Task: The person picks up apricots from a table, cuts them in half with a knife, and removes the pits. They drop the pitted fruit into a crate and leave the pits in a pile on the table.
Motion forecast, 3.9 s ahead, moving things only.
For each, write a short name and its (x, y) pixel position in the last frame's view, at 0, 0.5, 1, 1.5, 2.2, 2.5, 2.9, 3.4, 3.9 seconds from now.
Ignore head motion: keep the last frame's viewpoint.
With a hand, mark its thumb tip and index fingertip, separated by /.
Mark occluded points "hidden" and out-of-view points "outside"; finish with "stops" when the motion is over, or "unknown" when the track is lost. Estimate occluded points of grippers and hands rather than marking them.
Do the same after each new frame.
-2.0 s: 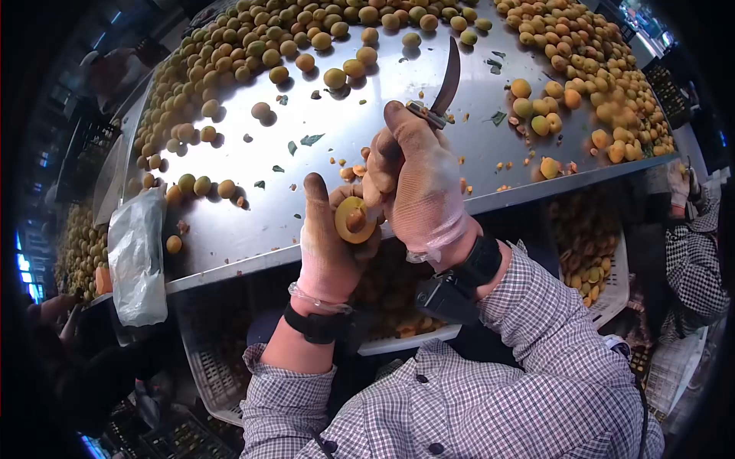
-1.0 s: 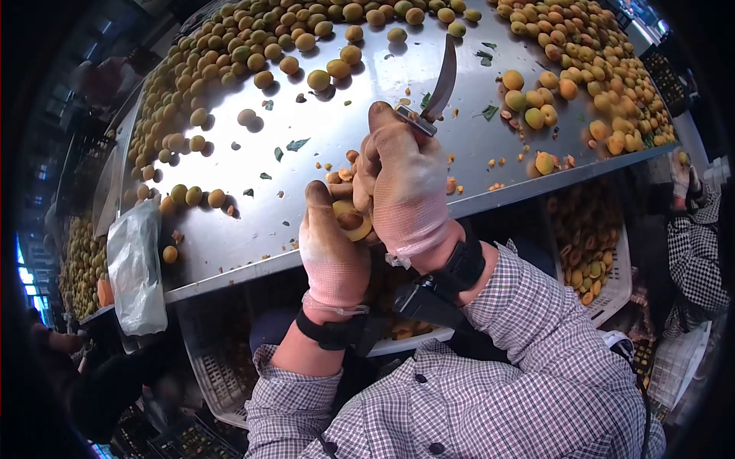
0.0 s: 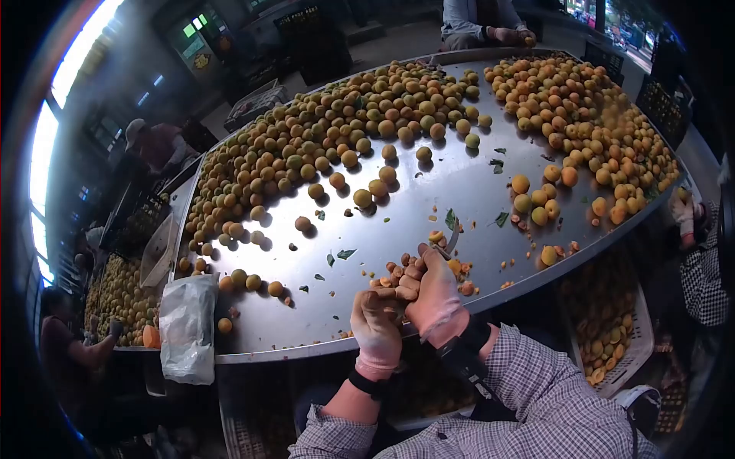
curved knife with red handle: (447, 249) (362, 301) (409, 253) (411, 243) (383, 253) (374, 277) (377, 296) (391, 288) (388, 298)
halved yellow apricot: (374, 316) (356, 314) (382, 348) hidden hidden hidden hidden hidden hidden
large orange apricot: (226, 283) (226, 283) (226, 283) (226, 283) (251, 290) (270, 294) (358, 307) (376, 299) (374, 308)
left hand: (367, 297)/(389, 297) (302, 285)/(364, 278) (370, 312)/(395, 324) (287, 307)/(292, 311) (244, 295)/(239, 290) (267, 283)/(277, 285) (338, 303)/(355, 288) (372, 304)/(381, 287) (372, 312)/(380, 298)
right hand: (422, 246)/(422, 265) (363, 322)/(355, 303) (384, 263)/(384, 269) (403, 257)/(405, 248) (377, 264)/(377, 263) (368, 290)/(369, 291) (384, 315)/(386, 305) (400, 306)/(401, 292) (397, 313)/(396, 296)

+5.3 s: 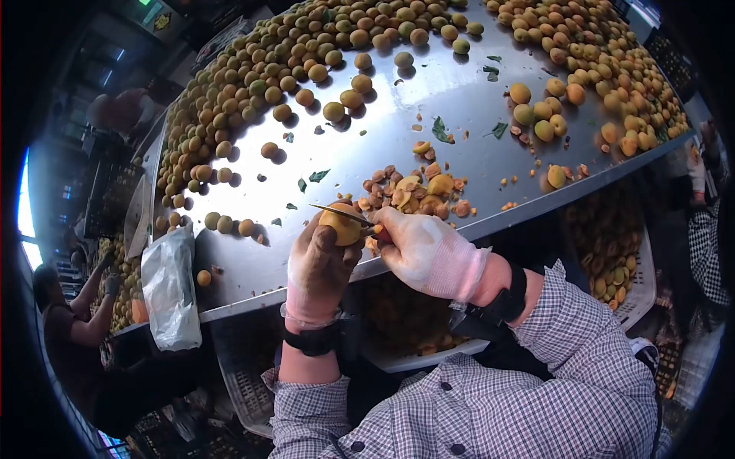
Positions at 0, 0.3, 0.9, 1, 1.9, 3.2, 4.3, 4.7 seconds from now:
curved knife with red handle: (367, 224) (369, 230) (359, 227) (361, 226) (357, 231) (393, 185) (397, 169) (446, 134)
large orange apricot: (341, 224) (343, 229) (334, 217) (335, 218) (316, 217) (358, 281) (363, 243) (387, 249)
left hand: (314, 229)/(344, 205) (336, 235)/(343, 201) (316, 210)/(334, 193) (311, 219)/(336, 197) (292, 218)/(316, 199) (364, 271)/(371, 261) (356, 247)/(361, 235) (392, 253)/(385, 222)
right hand: (383, 243)/(378, 223) (386, 248)/(381, 229) (378, 249)/(374, 221) (378, 245)/(382, 227) (377, 248)/(373, 224) (366, 207)/(365, 216) (375, 182)/(372, 200) (415, 132)/(409, 159)

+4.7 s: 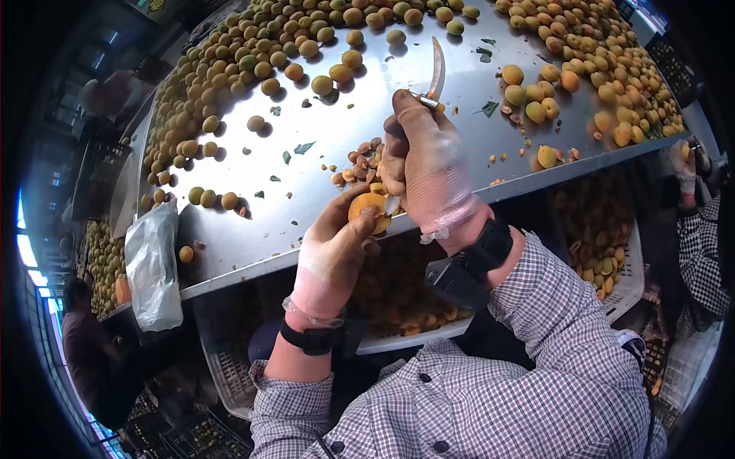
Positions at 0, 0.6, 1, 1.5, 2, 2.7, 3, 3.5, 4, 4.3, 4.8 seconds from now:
curved knife with red handle: (433, 96) (441, 119) (438, 130) (457, 102) (427, 124) (339, 201) (369, 141) (404, 110) (385, 124) (374, 132) (370, 127)
large orange apricot: (369, 213) (375, 206) (375, 206) (382, 210) (371, 219) (350, 230) (388, 263) hidden hidden hidden hidden
small yellow apricot: (186, 254) (186, 254) (186, 254) (186, 254) (186, 254) (186, 254) (186, 254) (186, 254) (200, 233) (209, 221) (226, 189)
olive-green apricot: (208, 199) (208, 199) (208, 199) (208, 199) (208, 199) (208, 199) (208, 199) (208, 199) (208, 199) (208, 199) (237, 168)
left hand: (374, 218)/(368, 189) (394, 217)/(371, 176) (384, 226)/(373, 174) (365, 198)/(384, 184) (335, 196)/(372, 198) (296, 192)/(355, 195) (390, 226)/(402, 251) (282, 205)/(291, 204) (194, 246)/(178, 245) (211, 214)/(209, 217) (233, 184)/(230, 174)
right hand: (401, 93)/(394, 121) (415, 110)/(415, 128) (413, 123)/(408, 150) (428, 94)/(419, 120) (402, 116)/(401, 141) (333, 232)/(337, 209) (350, 160)/(358, 170) (387, 127)/(395, 126) (374, 143)/(380, 141) (361, 148)/(368, 145) (357, 143)/(363, 142)

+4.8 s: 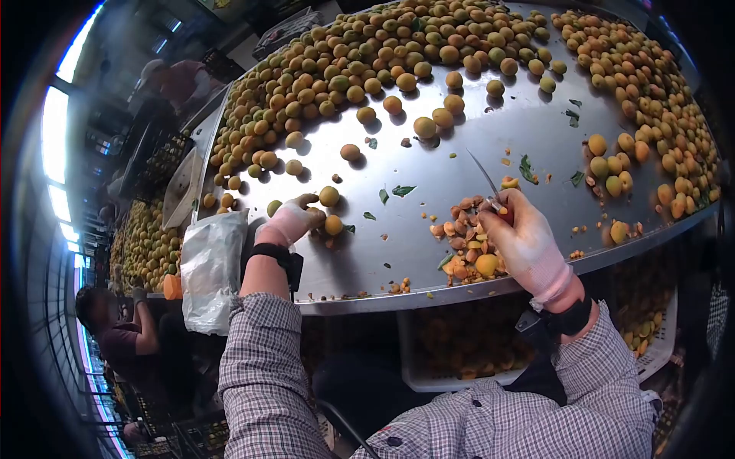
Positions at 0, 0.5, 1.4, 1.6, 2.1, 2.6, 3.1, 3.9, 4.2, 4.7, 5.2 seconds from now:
curved knife with red handle: (497, 200) (503, 207) (499, 257) (502, 256) (502, 259) (523, 272) (498, 272) (490, 266) (492, 263) (486, 266) (484, 267)
small yellow apricot: (315, 216) (353, 227) (492, 269) (493, 266) (502, 276) (504, 274) (499, 273) (494, 264) (495, 264) (490, 259) (487, 261)
olive-green apricot: (328, 196) (332, 200) (309, 208) stops
left hand: (324, 212)/(317, 199) (337, 197)/(324, 179) (486, 280)/(477, 238) (489, 275)/(477, 233) (497, 286)/(491, 246) (501, 291)/(493, 242) (503, 291)/(457, 217) (495, 274)/(487, 244) (502, 271)/(486, 243) (476, 260)/(482, 243) (477, 258)/(478, 240)
right hand: (485, 214)/(486, 212) (496, 223)/(494, 219) (501, 281)/(505, 271) (501, 279)/(506, 268) (499, 282)/(505, 270) (517, 309)/(530, 320) (508, 290)/(508, 279) (498, 291)/(497, 279) (499, 290)/(500, 277) (493, 287)/(496, 275) (493, 287)/(497, 275)

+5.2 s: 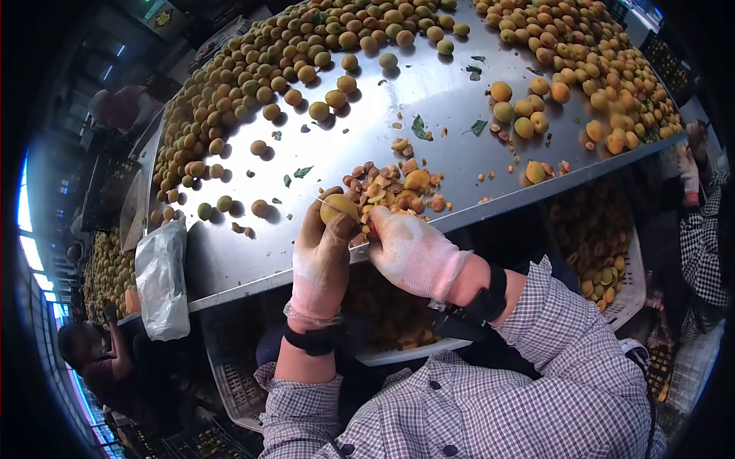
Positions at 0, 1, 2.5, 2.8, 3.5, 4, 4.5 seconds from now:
curved knife with red handle: (359, 223) (358, 227) (342, 211) (350, 215) (367, 225) (399, 139) (385, 157)
small yellow apricot: (339, 211) (337, 216) hidden hidden (325, 234) (341, 233) (352, 233)
left hand: (329, 210)/(344, 197) (319, 213)/(343, 200) (319, 214)/(348, 213) (410, 205)/(411, 195) (340, 234)/(316, 214) (300, 206)/(344, 215) (316, 210)/(358, 211)
right hand: (373, 240)/(378, 229) (369, 242)/(372, 231) (344, 223)/(360, 224) (336, 246)/(340, 231) (351, 236)/(362, 237) (370, 144)/(348, 164) (343, 154)/(350, 180)

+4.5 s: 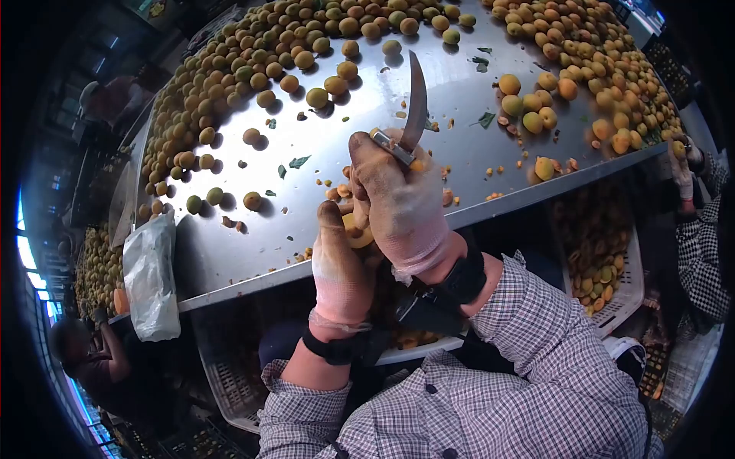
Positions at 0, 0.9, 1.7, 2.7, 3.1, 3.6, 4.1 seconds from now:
curved knife with red handle: (403, 147) (431, 139) (409, 143) (392, 154) (396, 154) (447, 132) (405, 146)
left hand: (318, 205)/(363, 206) (321, 206)/(360, 208) (327, 218)/(360, 223) (370, 249)/(380, 228) (387, 243)/(402, 222) (365, 202)/(395, 198) (373, 217)/(401, 209)
right hand: (354, 141)/(361, 172) (401, 130)/(405, 159) (368, 142)/(367, 169) (352, 167)/(358, 187) (360, 160)/(363, 182) (406, 130)/(413, 158) (377, 149)/(380, 172)

